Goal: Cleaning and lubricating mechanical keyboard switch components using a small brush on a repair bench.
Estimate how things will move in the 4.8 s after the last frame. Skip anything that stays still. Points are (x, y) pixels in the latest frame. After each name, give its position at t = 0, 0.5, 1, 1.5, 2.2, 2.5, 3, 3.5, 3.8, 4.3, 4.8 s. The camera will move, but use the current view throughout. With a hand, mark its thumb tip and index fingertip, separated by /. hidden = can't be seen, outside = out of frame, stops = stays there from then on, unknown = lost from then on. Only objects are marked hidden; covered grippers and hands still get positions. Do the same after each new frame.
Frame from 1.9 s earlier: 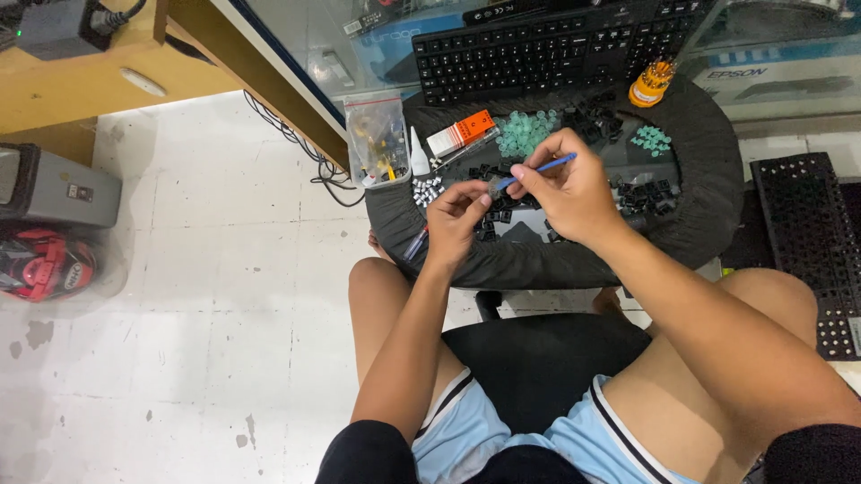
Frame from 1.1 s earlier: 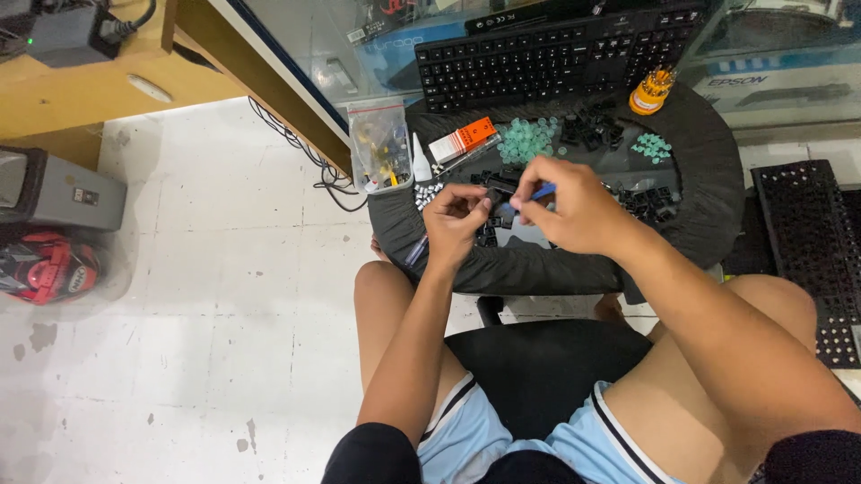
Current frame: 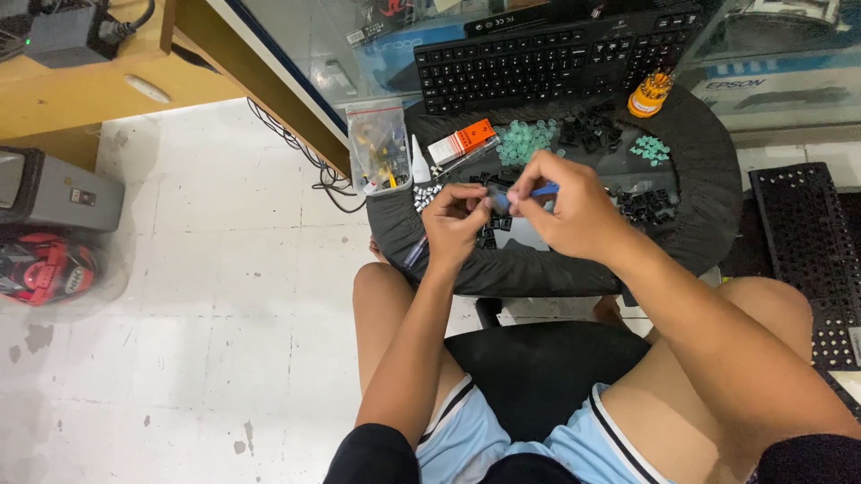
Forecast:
small blue brush: (525, 195) (525, 194) (519, 203) (515, 197) (514, 207) (522, 192) (534, 174) (671, 100) (654, 116) (639, 112) (575, 163)
black keycap: (490, 196) (480, 190) (480, 191) (481, 191) (478, 191) (483, 197) hidden hidden hidden hidden (525, 199)
left hand: (492, 197)/(485, 191) (478, 192)/(472, 184) (475, 193)/(470, 184) (478, 192)/(474, 184) (476, 192)/(471, 185) (484, 199)/(478, 190) (493, 200)/(488, 194) (444, 181)/(447, 175) (480, 138)/(471, 135) (487, 124)/(472, 120) (539, 208)/(522, 193)
right hand: (516, 198)/(524, 197) (513, 194)/(524, 201) (506, 199)/(510, 209) (503, 190)/(510, 204) (502, 205)/(505, 213) (509, 192)/(516, 194) (520, 178)/(533, 178) (658, 82)/(684, 91) (645, 100)/(664, 110) (630, 99)/(644, 104) (565, 155)/(578, 153)

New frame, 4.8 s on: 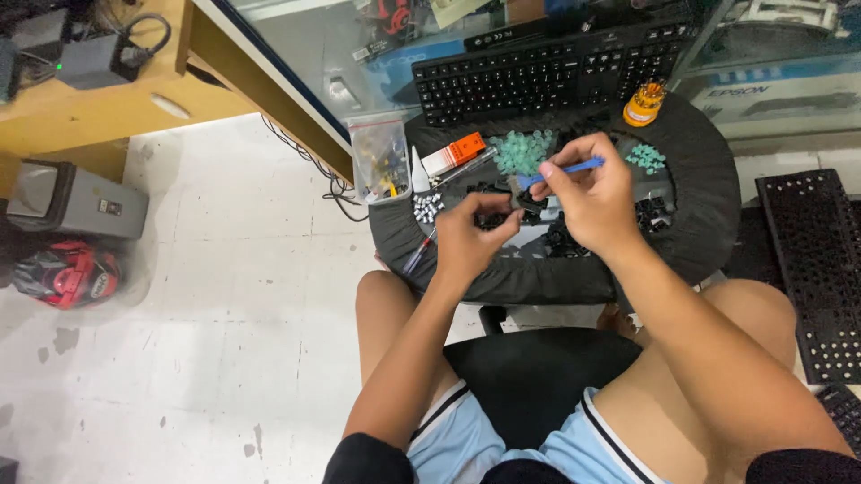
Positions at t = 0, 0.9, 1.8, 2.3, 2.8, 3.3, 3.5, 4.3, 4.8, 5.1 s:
small blue brush: (558, 171) (522, 216) (523, 221) (537, 203) (521, 214) (521, 209) (514, 227) (508, 222) stops
black keycap: (514, 206) (489, 210) (493, 208) (482, 209) (484, 210) (484, 208) (479, 208) (484, 212) (477, 208) (478, 208)
left hand: (527, 215)/(510, 201) (489, 218)/(481, 208) (492, 216)/(488, 201) (479, 212)/(475, 205) (483, 214)/(478, 206) (484, 212)/(476, 205) (477, 211)/(471, 204) (485, 215)/(479, 209) (476, 211)/(471, 206) (478, 211)/(473, 205)
right hand: (548, 164)/(561, 162) (497, 213)/(494, 206) (503, 216)/(496, 203) (527, 199)/(528, 187) (509, 207)/(517, 209) (509, 202)/(518, 207) (503, 221)/(510, 221) (502, 221)/(508, 224) (509, 210)/(525, 214) (504, 215)/(518, 219)

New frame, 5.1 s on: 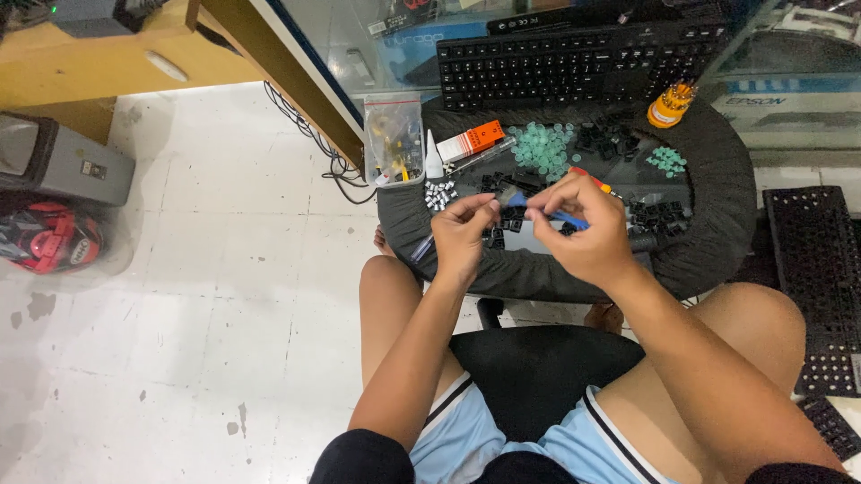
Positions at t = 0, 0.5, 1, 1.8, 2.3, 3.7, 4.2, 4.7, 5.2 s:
small blue brush: (542, 210) (556, 203) (553, 206) (555, 210) (687, 150) (688, 157) (663, 163) (584, 183) (558, 200)
black keycap: (499, 199) (506, 204) (507, 207) (498, 211) (556, 232) hidden hidden hidden hidden
left hand: (499, 202)/(494, 196) (507, 209)/(499, 200) (509, 210)/(500, 200) (497, 213)/(497, 204) (551, 240)/(553, 229) (517, 230)/(517, 215) (517, 221)/(518, 217) (514, 209)/(508, 200) (514, 204)/(508, 197)
right hand: (535, 209)/(551, 214) (545, 197)/(563, 201) (544, 203)/(560, 206) (544, 208)/(564, 212) (675, 140)/(700, 144) (679, 149)/(694, 151) (650, 158)/(667, 155) (571, 185)/(593, 165) (548, 198)/(547, 191)

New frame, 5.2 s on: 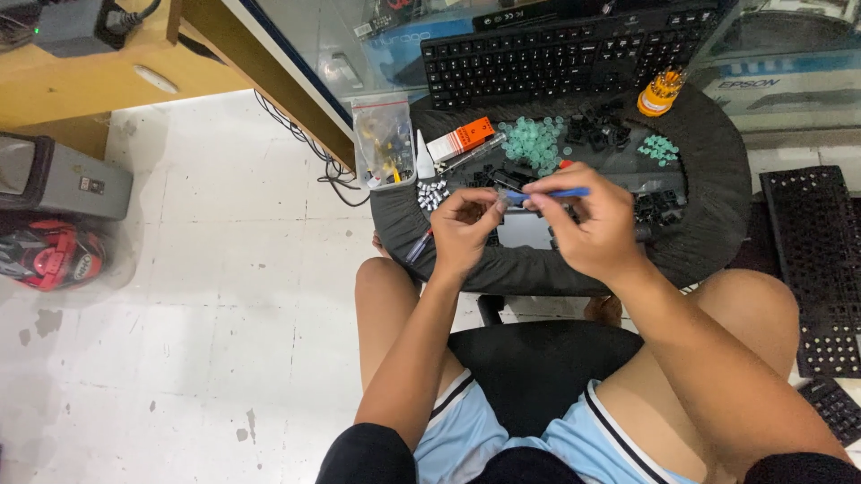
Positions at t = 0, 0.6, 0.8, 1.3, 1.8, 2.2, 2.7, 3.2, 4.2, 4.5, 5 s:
small blue brush: (543, 195) (558, 186) (546, 202) (549, 197) (552, 203) (556, 196) (554, 207) (563, 197) (569, 193) (573, 196) (559, 200)
black keycap: (502, 199) (509, 206) (510, 210) (510, 208) (505, 203) (505, 204) (506, 203) (508, 213) (515, 225) (513, 223) (495, 211)
left hand: (503, 200)/(497, 193) (509, 210)/(476, 212) (511, 212)/(478, 218) (509, 210)/(481, 222) (501, 204)/(474, 219) (504, 203)/(474, 218) (504, 204)/(476, 217) (512, 215)/(503, 212) (516, 226)/(509, 222) (515, 224)/(508, 221) (497, 215)/(488, 213)
right hand: (534, 194)/(532, 187) (554, 180)/(552, 176) (538, 196)/(538, 191) (543, 189)/(536, 191) (545, 197)/(539, 196) (549, 192)/(543, 192) (546, 202)/(538, 205) (551, 202)/(559, 191) (559, 194)/(574, 193) (562, 197)/(583, 196) (555, 193)/(571, 193)

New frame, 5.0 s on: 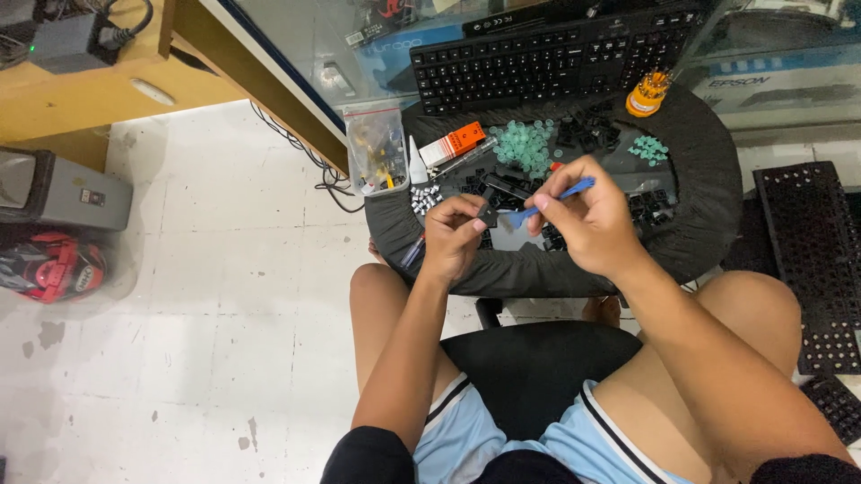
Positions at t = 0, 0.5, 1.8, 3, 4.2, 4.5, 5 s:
small blue brush: (546, 203) (543, 193) (729, 139) (613, 164) (519, 223) (519, 211) (532, 208)
black keycap: hidden hidden hidden (497, 220) (481, 210) (487, 217) (489, 215)
left hand: (488, 219)/(479, 217) (486, 213)/(480, 212) (538, 242)/(536, 223) (497, 222)/(494, 213) (478, 211)/(475, 204) (488, 215)/(484, 211) (487, 212)/(485, 209)
right hand: (542, 196)/(558, 196) (536, 192)/(552, 194) (723, 124)/(751, 133) (608, 156)/(624, 160) (513, 223)/(518, 224) (516, 206)/(522, 212) (527, 205)/(537, 210)

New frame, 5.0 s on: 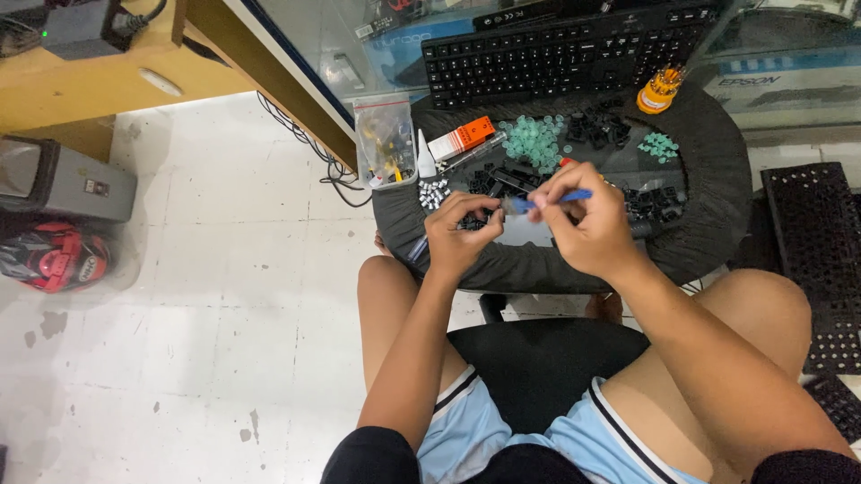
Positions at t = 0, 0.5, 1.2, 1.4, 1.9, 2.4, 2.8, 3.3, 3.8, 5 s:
left hand: (500, 204)/(499, 201) (497, 202)/(497, 197) (495, 201)/(490, 195) (496, 199)/(488, 193) (492, 202)/(497, 197) (501, 206)/(513, 212) (492, 205)/(497, 216) (488, 204)/(494, 217) (485, 201)/(491, 218) (487, 203)/(497, 208)
right hand: (541, 197)/(551, 203) (536, 207)/(539, 209) (535, 200)/(543, 204) (541, 190)/(550, 202) (543, 186)/(550, 199) (528, 199)/(544, 207) (524, 197)/(534, 210) stops

